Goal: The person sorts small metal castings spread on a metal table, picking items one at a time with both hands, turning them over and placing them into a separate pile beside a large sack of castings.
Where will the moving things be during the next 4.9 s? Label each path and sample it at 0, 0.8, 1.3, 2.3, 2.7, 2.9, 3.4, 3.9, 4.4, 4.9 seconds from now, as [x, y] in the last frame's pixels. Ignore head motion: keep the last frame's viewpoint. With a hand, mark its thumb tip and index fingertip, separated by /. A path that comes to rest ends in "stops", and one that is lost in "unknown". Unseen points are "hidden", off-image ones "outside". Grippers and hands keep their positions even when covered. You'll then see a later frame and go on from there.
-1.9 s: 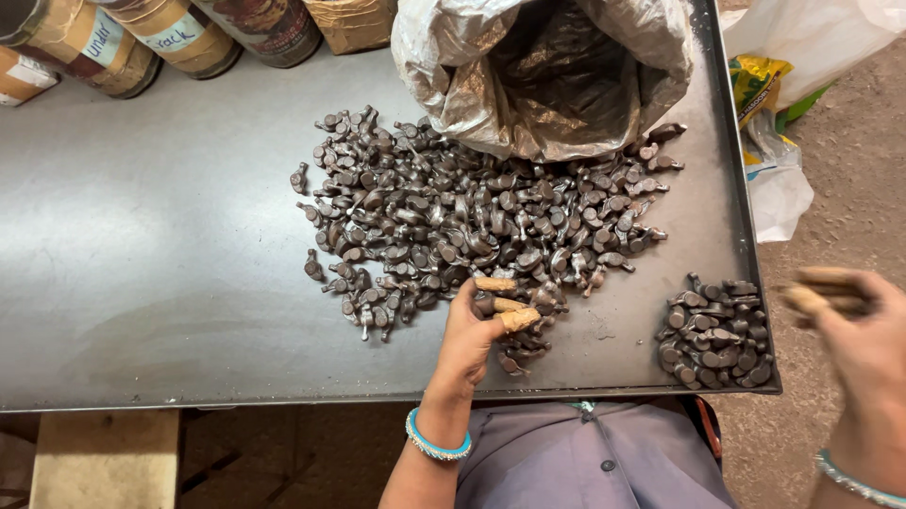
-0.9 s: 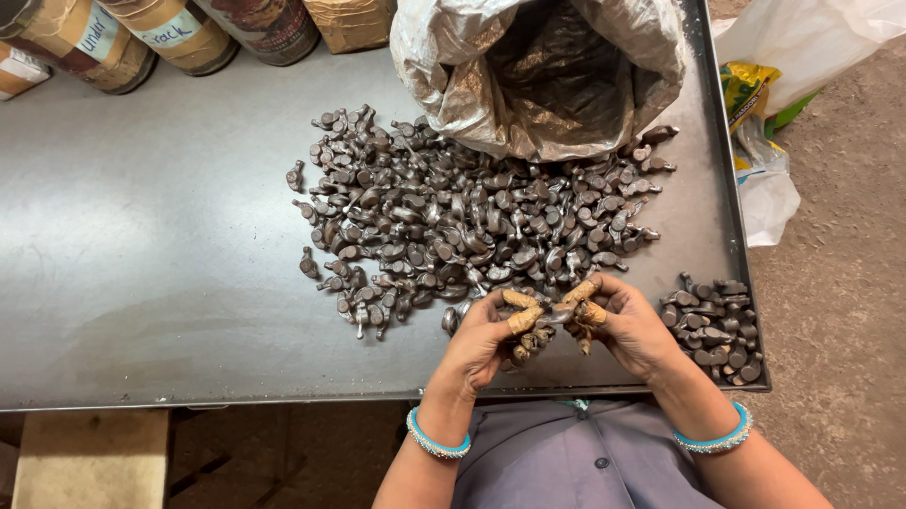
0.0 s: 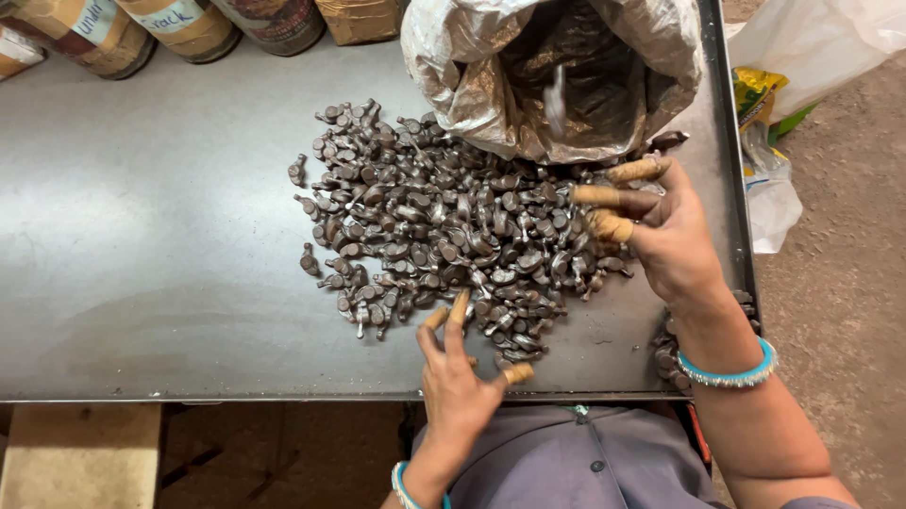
small dark metal casting: hidden hidden hidden [583, 311] [584, 319] [583, 320] [563, 357] [543, 394] stops
left hand: [527, 370]/[459, 298] [445, 323]/[428, 275] [450, 310]/[408, 250] [563, 320]/[558, 304] [558, 320]/[559, 309] [558, 317]/[560, 311] [549, 361]/[545, 358] [530, 352]/[531, 341] [558, 317]/[556, 302] [551, 315]/[553, 305]
right hand: [613, 222]/[627, 189] [500, 333]/[478, 299] [565, 297]/[584, 264] [614, 323]/[625, 299] [611, 317]/[611, 296] [611, 319]/[611, 299] [595, 361]/[597, 329] [590, 327]/[589, 287] [590, 331]/[597, 301] [604, 310]/[591, 299]

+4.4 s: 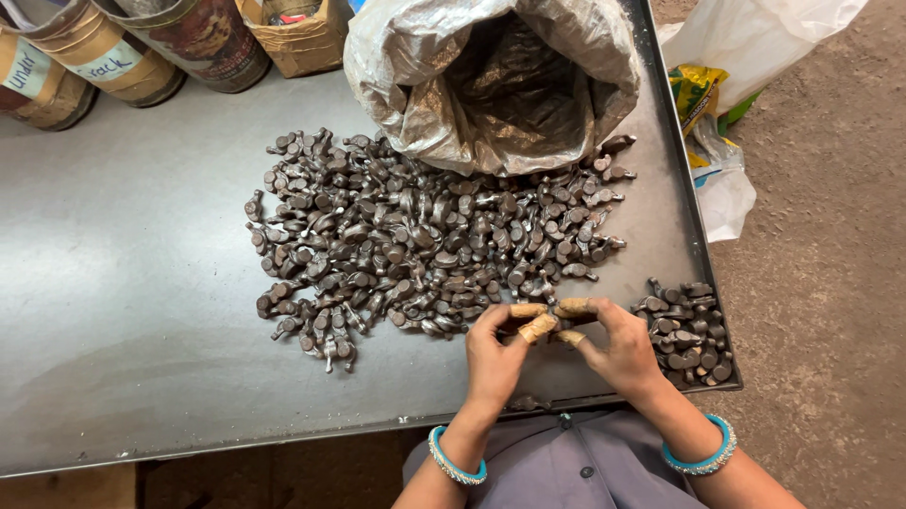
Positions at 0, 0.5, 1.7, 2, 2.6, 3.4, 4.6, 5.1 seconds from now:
small dark metal casting: [552, 310] [556, 323] [552, 320] [560, 327] [504, 341] hidden hidden hidden
small dark metal casting: hidden hidden hidden hidden hidden [551, 307] [580, 327] [569, 331]
left hand: [536, 325]/[532, 310] [530, 323]/[531, 312] [532, 324]/[532, 300] [536, 326]/[537, 317] [485, 318]/[501, 317] [514, 333]/[500, 297] [534, 326]/[537, 312] [549, 327]/[544, 325]
right hand: [570, 335]/[572, 304] [581, 312]/[567, 303] [575, 330]/[574, 306] [585, 323]/[564, 313] [542, 321]/[545, 288] [562, 329]/[570, 293] [601, 333]/[592, 309] [595, 326]/[575, 315]

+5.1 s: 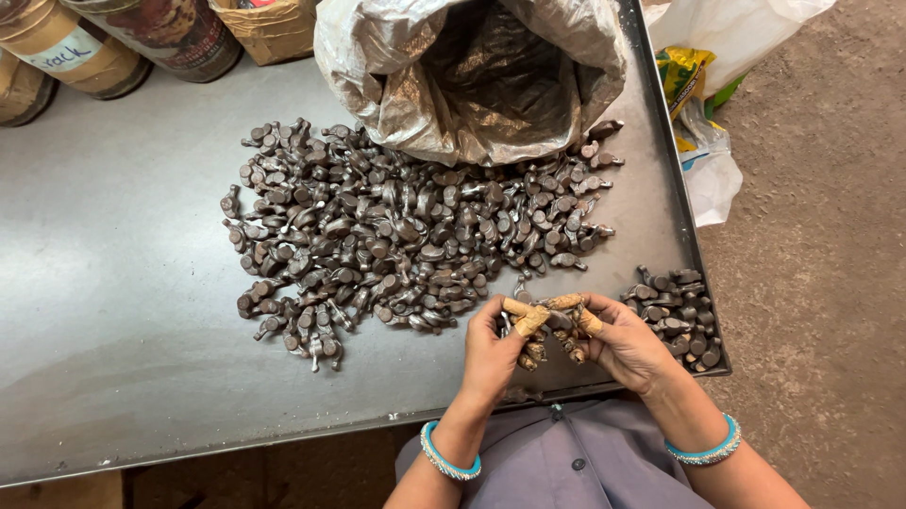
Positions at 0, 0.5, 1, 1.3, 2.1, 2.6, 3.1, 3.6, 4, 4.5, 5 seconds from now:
small dark metal casting: hidden hidden [549, 304] [551, 304] [578, 307] [543, 319] hidden hidden hidden hidden hidden
small dark metal casting: [521, 291] [521, 291] [521, 291] [521, 291] [521, 291] [521, 291] [526, 295] [571, 295] [523, 326] [485, 333] hidden
handful of dark metal castings: hidden hidden hidden hidden hidden hidden [475, 342] [493, 341] [511, 341] [488, 337] [489, 338]
left hand: [539, 318]/[534, 316] [533, 317]/[523, 317] [506, 348]/[498, 352] [479, 372]/[480, 360] [510, 324]/[506, 301] [501, 298]/[528, 308] [450, 296]/[471, 300] [472, 299]/[494, 309] [489, 299]/[521, 313] [460, 296]/[493, 312] [463, 299]/[491, 304]
right hand: [585, 315]/[565, 305] [577, 312]/[553, 306] [562, 321]/[561, 290] [553, 316]/[550, 284] [597, 310]/[568, 295] [564, 324]/[549, 301] [537, 305]/[548, 278] [587, 298]/[564, 290] [555, 315]/[549, 299] [579, 305]/[576, 271] [553, 307]/[554, 279]

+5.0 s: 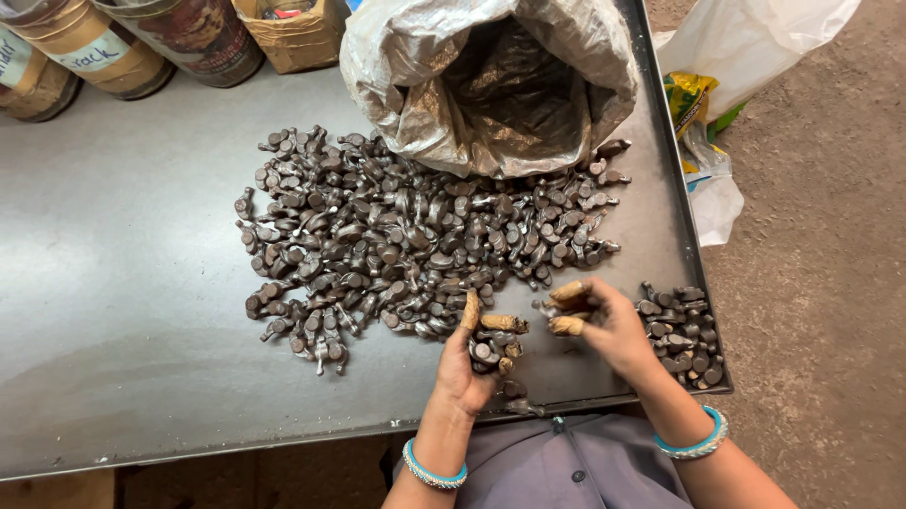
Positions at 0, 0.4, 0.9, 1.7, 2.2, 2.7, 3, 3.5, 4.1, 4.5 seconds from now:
handful of dark metal castings: [491, 349] [498, 351] [507, 348] [500, 351] [500, 351] [495, 349] [493, 351] [494, 352] [509, 353] [493, 350]
small dark metal casting: [549, 308] [576, 300] [507, 342] [503, 344] [503, 344] [496, 343] [493, 344] [494, 344] [512, 346] [494, 342]
small dark metal casting: hidden hidden hidden [574, 315] [577, 315] [564, 352] hidden hidden hidden hidden
small dark metal casting: hidden hidden hidden [542, 297] [542, 297] [542, 297] [542, 297] [564, 313] [551, 316] [551, 384]
left hand: [467, 310]/[494, 315] [481, 305]/[507, 322] [487, 305]/[522, 315] [483, 308]/[512, 319] [485, 308]/[513, 319] [474, 309]/[500, 318] [472, 311]/[499, 318] [473, 309]/[504, 318] [494, 312]/[526, 317] [480, 310]/[505, 314]
right hand: [556, 320]/[557, 292] [592, 302]/[572, 293] [552, 278]/[546, 244] [583, 325]/[576, 293] [587, 323]/[582, 300] [562, 369]/[556, 345] [541, 320]/[556, 285] [578, 321]/[577, 302] [574, 322]/[558, 309] [563, 338]/[556, 310]

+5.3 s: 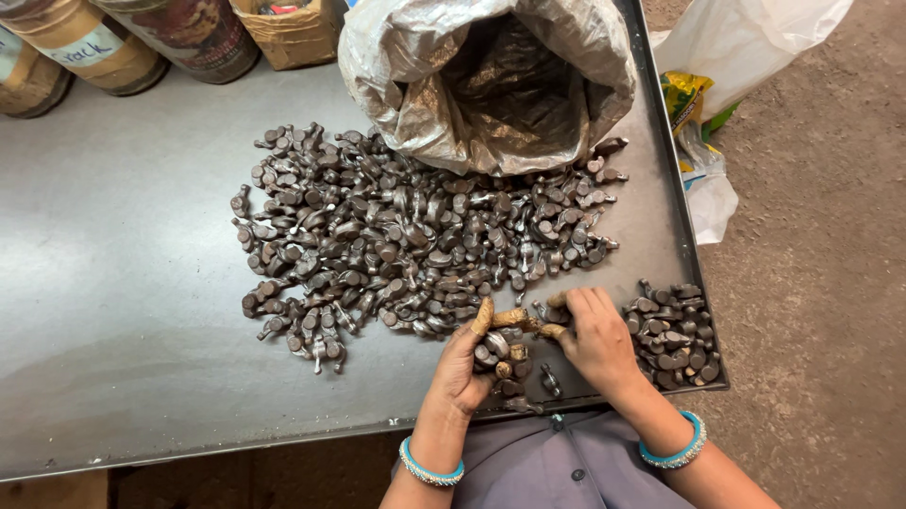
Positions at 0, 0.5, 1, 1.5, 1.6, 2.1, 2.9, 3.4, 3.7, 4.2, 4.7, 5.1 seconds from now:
handful of dark metal castings: [494, 349] [494, 357] [516, 350] [505, 172] [513, 110] hidden hidden hidden hidden hidden hidden hidden
small dark metal casting: [553, 314] [580, 307] [543, 330] hidden hidden hidden hidden hidden hidden hidden hidden hidden
small dark metal casting: hidden hidden hidden hidden hidden hidden hidden hidden hidden [536, 303] [544, 313] [551, 320]
left hand: [481, 308]/[505, 316] [482, 317]/[505, 323] [507, 319]/[518, 323] [464, 153]/[513, 149] [453, 97]/[502, 94] [527, 306]/[513, 265] [496, 305]/[506, 297] [498, 298]/[497, 287] [486, 305]/[485, 298] [521, 333]/[509, 308] [527, 330]/[525, 325] [522, 325]/[526, 327]
right hand: [558, 329]/[564, 303] [590, 307]/[569, 301] [562, 328]/[545, 313] [528, 294]/[528, 247] [524, 291]/[519, 254] [564, 290]/[562, 267] [548, 314]/[543, 289] [521, 274]/[514, 266] [525, 307]/[514, 297] [550, 304]/[550, 286] [561, 315]/[550, 297] [564, 312]/[557, 309]

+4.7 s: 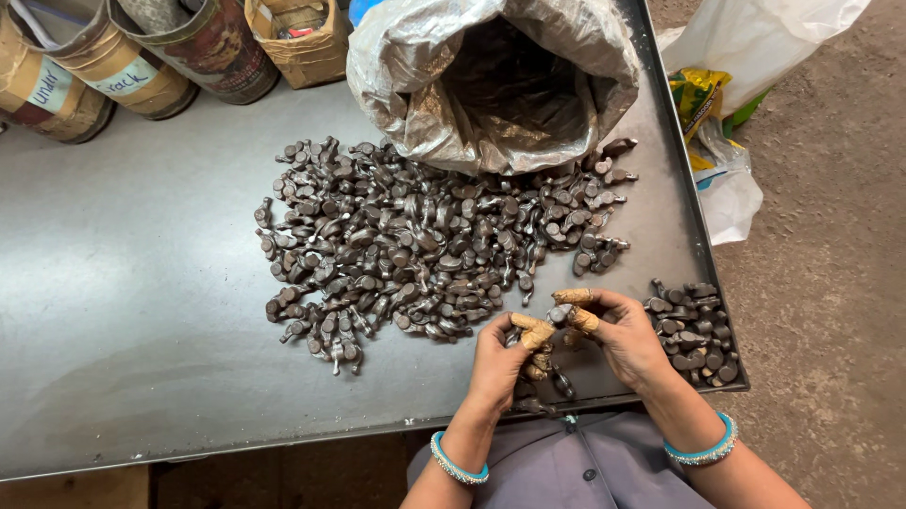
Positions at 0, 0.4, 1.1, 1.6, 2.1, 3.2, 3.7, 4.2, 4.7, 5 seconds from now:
small dark metal casting: [559, 315] [567, 322] [501, 344] hidden hidden hidden hidden hidden hidden hidden
small dark metal casting: hidden hidden [538, 296] [554, 327] [582, 323] hidden hidden hidden hidden hidden
small dark metal casting: hidden hidden hidden hidden hidden [552, 297] [555, 327] [555, 334] [500, 345] [498, 349]
small dark metal casting: hidden hidden hidden hidden hidden hidden hidden hidden [527, 264] [539, 294]
left hand: [543, 332]/[540, 327] [538, 328]/[542, 330] [497, 312]/[508, 319] [496, 312]/[505, 310] [492, 316]/[510, 315] [517, 321]/[521, 315] [528, 321]/[535, 319] [531, 321]/[543, 324] [491, 316]/[508, 321] [488, 317]/[503, 324]
right hand: [576, 317]/[565, 299] [580, 313]/[573, 311] [547, 302]/[523, 276] [571, 332]/[552, 302] [596, 316]/[572, 309] [566, 307]/[575, 287] [577, 333]/[581, 311] [577, 325]/[578, 311] [524, 288]/[526, 244] [544, 312]/[552, 289]

